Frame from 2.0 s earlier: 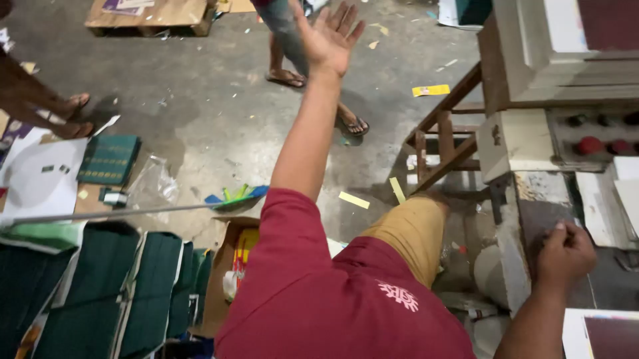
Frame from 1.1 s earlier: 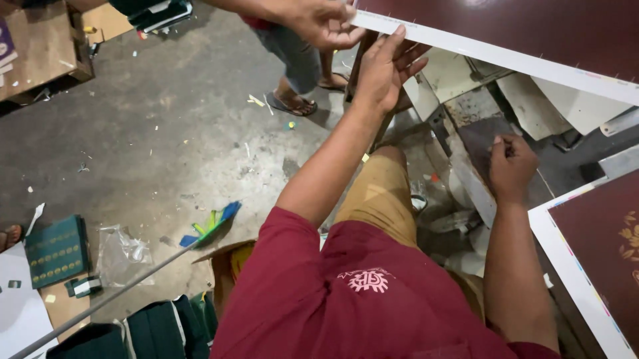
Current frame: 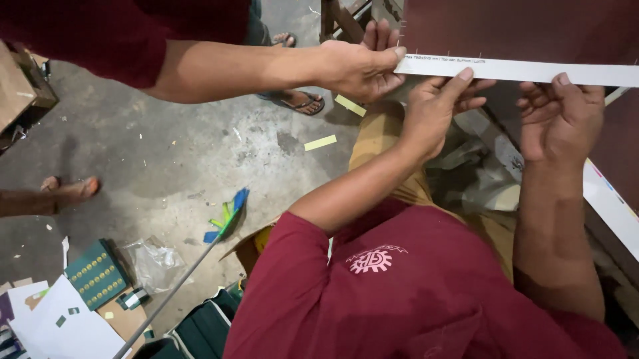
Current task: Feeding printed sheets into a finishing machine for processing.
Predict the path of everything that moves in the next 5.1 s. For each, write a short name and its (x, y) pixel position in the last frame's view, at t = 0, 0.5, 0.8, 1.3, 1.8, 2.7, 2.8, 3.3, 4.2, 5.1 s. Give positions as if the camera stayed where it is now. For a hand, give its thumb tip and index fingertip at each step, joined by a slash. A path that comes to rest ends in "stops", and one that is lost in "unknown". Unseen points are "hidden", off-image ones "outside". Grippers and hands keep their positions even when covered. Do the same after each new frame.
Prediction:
glossy maroon and gold printed sheet: (519, 38) (529, 54) (528, 52) (545, 38) (574, 25) (488, 11) (487, 9) (481, 16) (487, 39) (504, 14)
left hand: (465, 73)/(476, 72) (442, 78)/(451, 72) (413, 72)/(416, 60) (399, 82)/(401, 78) (391, 87)/(394, 79) (356, 65)/(357, 46) (354, 66)/(357, 47) (352, 73)/(353, 54) (359, 51)/(354, 56) (350, 58)/(353, 62)
right hand: (559, 81)/(562, 75) (560, 95)/(565, 89) (566, 97)/(571, 92) (551, 104)/(555, 96) (531, 115)/(534, 110) (489, 149)/(482, 146) (489, 148)/(481, 145) (487, 150)/(479, 148) (496, 151)/(492, 147) (491, 154)/(488, 150)

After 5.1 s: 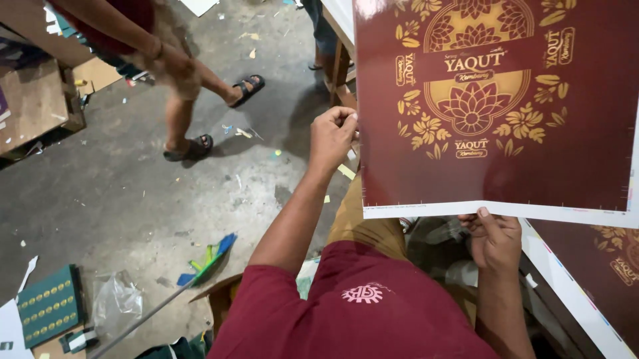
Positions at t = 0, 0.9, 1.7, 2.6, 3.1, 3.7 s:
glossy maroon and gold printed sheet: (489, 90) (483, 99) (467, 85) (511, 100) (548, 132) (570, 135)
left hand: (355, 114)/(358, 117) (350, 113)/(354, 115) (362, 105)/(358, 102) (398, 131)/(391, 110) (401, 136)/(402, 122) (436, 102)/(442, 78)
right hand: (484, 209)/(480, 205) (480, 207)/(477, 202) (477, 213)/(476, 200) (496, 241)/(490, 234) (508, 248)/(504, 242) (542, 272)/(539, 267)

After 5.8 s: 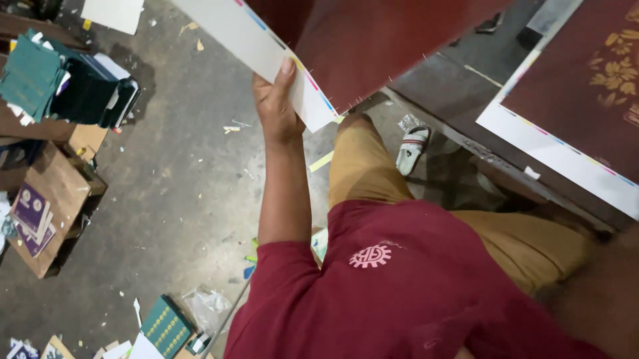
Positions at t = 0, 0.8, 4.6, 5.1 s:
glossy maroon and gold printed sheet: (339, 42) (361, 33) (504, 140) (506, 146)
left hand: (288, 64)/(286, 49) (338, 86)/(339, 84) (389, 108)/(390, 114) (388, 110)/(394, 113)
right hand: (609, 123)/(603, 117) (469, 79)/(468, 66) unknown

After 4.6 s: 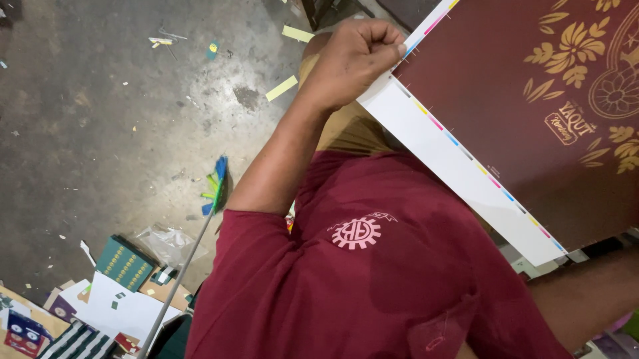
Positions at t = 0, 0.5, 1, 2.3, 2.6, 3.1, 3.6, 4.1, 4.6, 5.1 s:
glossy maroon and gold printed sheet: (534, 115) (531, 122) (585, 91) (582, 94) (579, 88) outside outside outside outside outside
left hand: (405, 47)/(403, 56) (402, 50)/(406, 55) (403, 70)/(396, 73) (392, 73)/(394, 75) (389, 71)/(390, 73) (391, 97)/(398, 47) outside outside outside (467, 11)/(461, 5)

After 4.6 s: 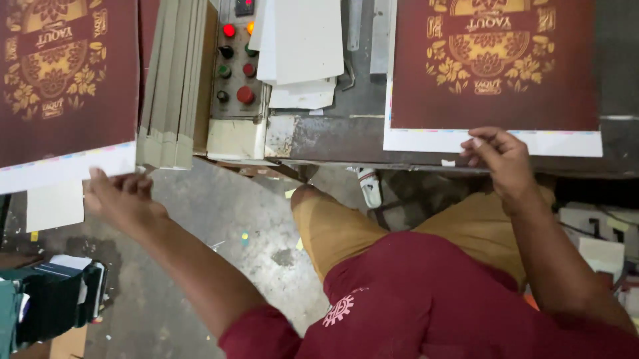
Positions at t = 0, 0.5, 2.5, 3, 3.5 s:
left hand: (98, 172)/(103, 173) (343, 135)/(338, 135) (370, 100)/(368, 79) (369, 99)/(365, 80) (368, 103)/(365, 84)
right hand: (476, 139)/(470, 133) (484, 72)/(468, 88) unknown

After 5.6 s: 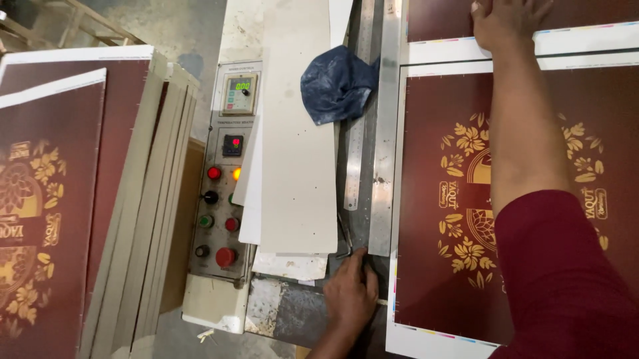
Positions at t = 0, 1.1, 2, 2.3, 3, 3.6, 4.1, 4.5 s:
maroon and gold printed sheet: (509, 199) (509, 199) (519, 194) (523, 201) (515, 182) (513, 165) (510, 140) (510, 123)
left hand: (367, 268)/(363, 250) (222, 251)/(209, 246) (224, 231)/(196, 232) (224, 232)/(198, 232) (220, 242)/(193, 243) (217, 242)/(191, 244) (215, 247)/(191, 244) (218, 250)/(192, 246)
right hand: (477, 3)/outside outside outside outside outside outside (584, 292)/(638, 265) (580, 270)/(632, 245)

